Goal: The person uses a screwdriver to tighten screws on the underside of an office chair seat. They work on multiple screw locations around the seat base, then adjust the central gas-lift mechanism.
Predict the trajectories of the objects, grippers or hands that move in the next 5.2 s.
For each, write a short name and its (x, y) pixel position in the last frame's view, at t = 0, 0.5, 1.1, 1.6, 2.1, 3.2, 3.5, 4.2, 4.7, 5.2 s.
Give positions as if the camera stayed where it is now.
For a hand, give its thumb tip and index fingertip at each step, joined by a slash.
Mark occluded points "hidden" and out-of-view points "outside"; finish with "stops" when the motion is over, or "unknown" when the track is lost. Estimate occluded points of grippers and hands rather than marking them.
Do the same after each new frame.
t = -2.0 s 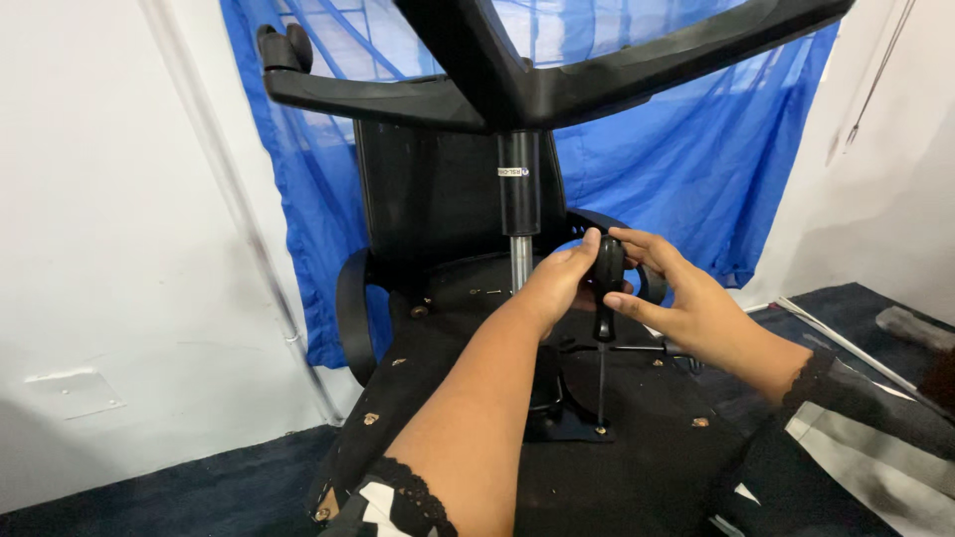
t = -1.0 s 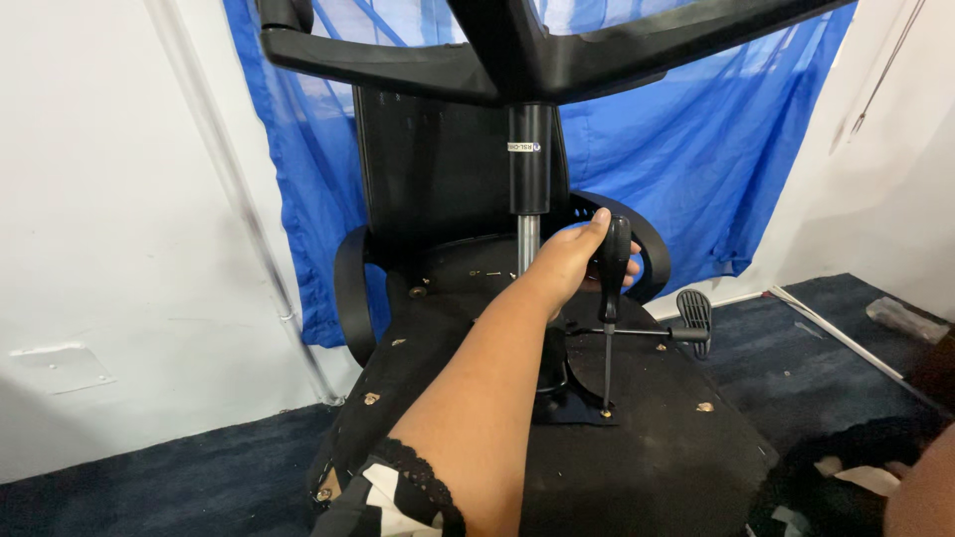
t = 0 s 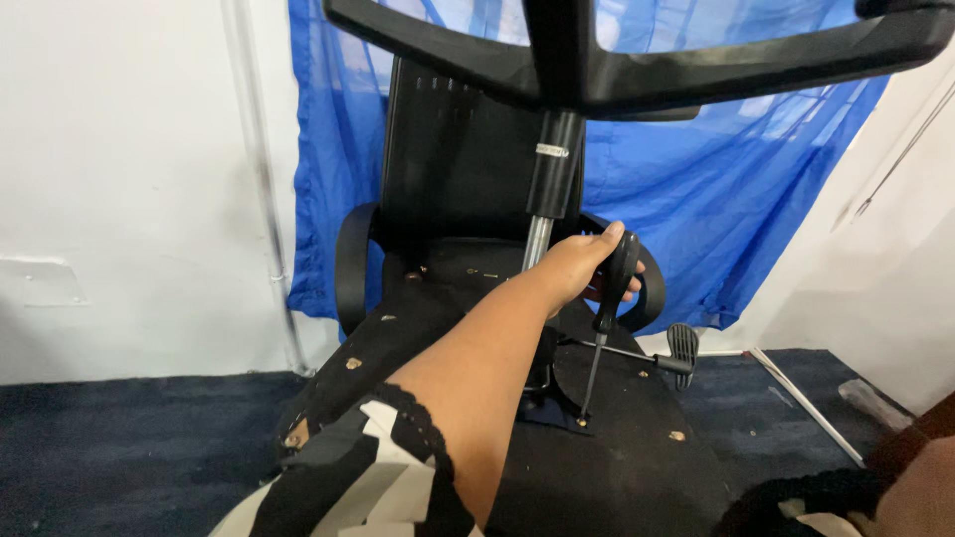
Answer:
black-handled screwdriver: (606, 313) (607, 309) (609, 309) (614, 313) (628, 322) (635, 325) (631, 321) (628, 318) (622, 314) (620, 314)
left hand: (618, 220)/(640, 270) (619, 222)/(637, 266) (619, 225)/(630, 238) (634, 229)/(628, 246) (644, 239)/(646, 280) (648, 249)/(645, 280) (648, 251)/(648, 278) (648, 255)/(640, 268) (648, 243)/(629, 270) (641, 242)/(631, 262)
right hand: (668, 264)/(651, 230) (681, 282)/(669, 254) (618, 295)/(651, 223) (621, 283)/(642, 230) (664, 254)/(669, 245) (671, 256)/(671, 246) (673, 255)/(660, 240) (663, 261)/(658, 233) (630, 289)/(640, 229) (641, 281)/(640, 229)

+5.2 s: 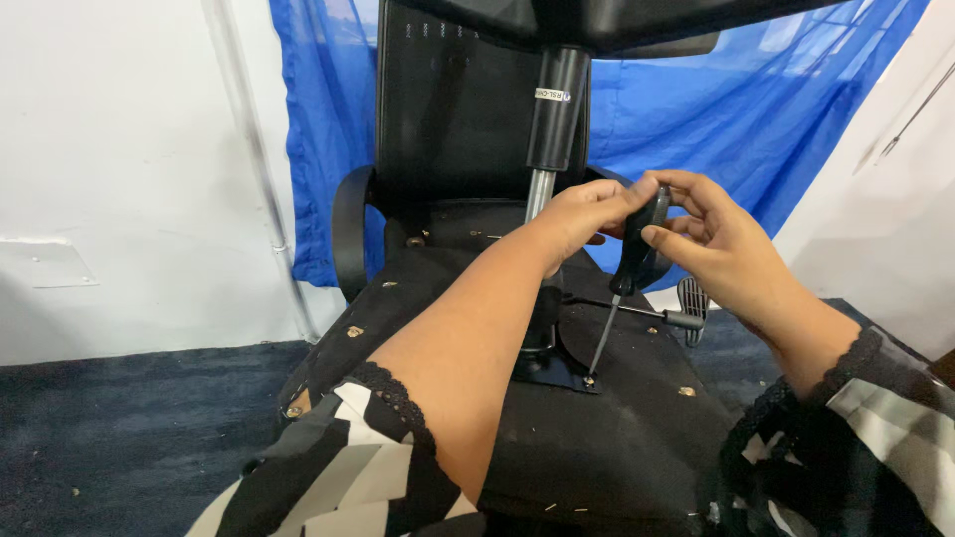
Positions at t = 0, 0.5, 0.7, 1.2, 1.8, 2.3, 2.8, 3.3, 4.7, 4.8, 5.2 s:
left hand: (648, 194)/(638, 217) (656, 212)/(645, 218) (653, 206)/(646, 221) (659, 219)/(644, 217) (645, 204)/(639, 214) (658, 210)/(638, 225) (643, 193)/(635, 232) (637, 191)/(644, 218) (651, 204)/(644, 220) (640, 183)/(650, 219) (646, 192)/(644, 223)
right hand: (649, 235)/(647, 179) (653, 246)/(648, 183) (644, 244)/(645, 184) (651, 245)/(645, 184) (656, 236)/(650, 175) (633, 254)/(661, 176) (628, 250)/(666, 182) (648, 239)/(668, 183) (643, 244)/(653, 181) (639, 244)/(644, 179) (638, 250)/(659, 170)

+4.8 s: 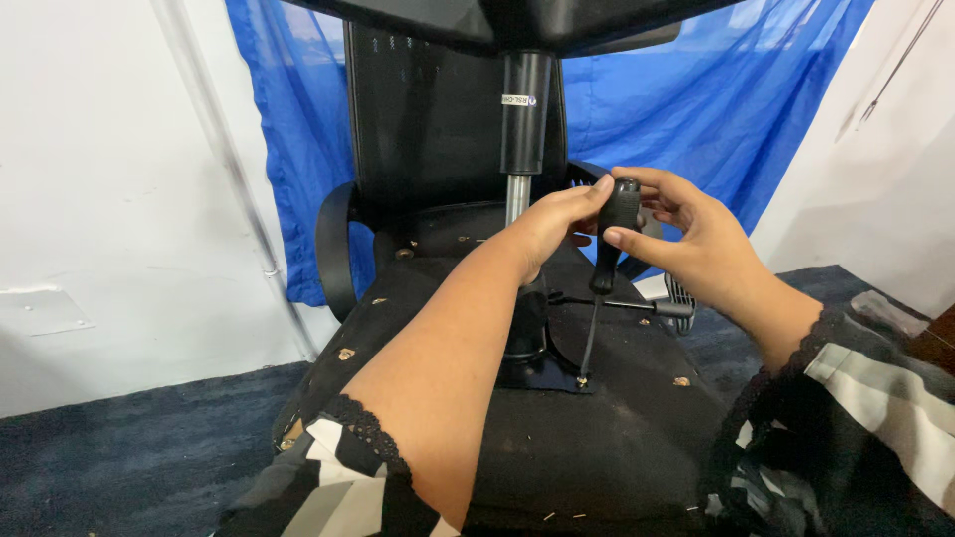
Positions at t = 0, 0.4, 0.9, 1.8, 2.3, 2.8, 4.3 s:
left hand: (610, 177)/(625, 212) (616, 185)/(619, 216) (618, 186)/(610, 213) (598, 177)/(613, 212) (616, 188)/(618, 215) (620, 184)/(608, 223) (619, 185)/(623, 219)
right hand: (611, 239)/(612, 173) (611, 245)/(625, 163) (610, 244)/(619, 165) (613, 238)/(624, 171) (615, 235)/(633, 158) (602, 250)/(622, 171) (638, 203)/(638, 179)

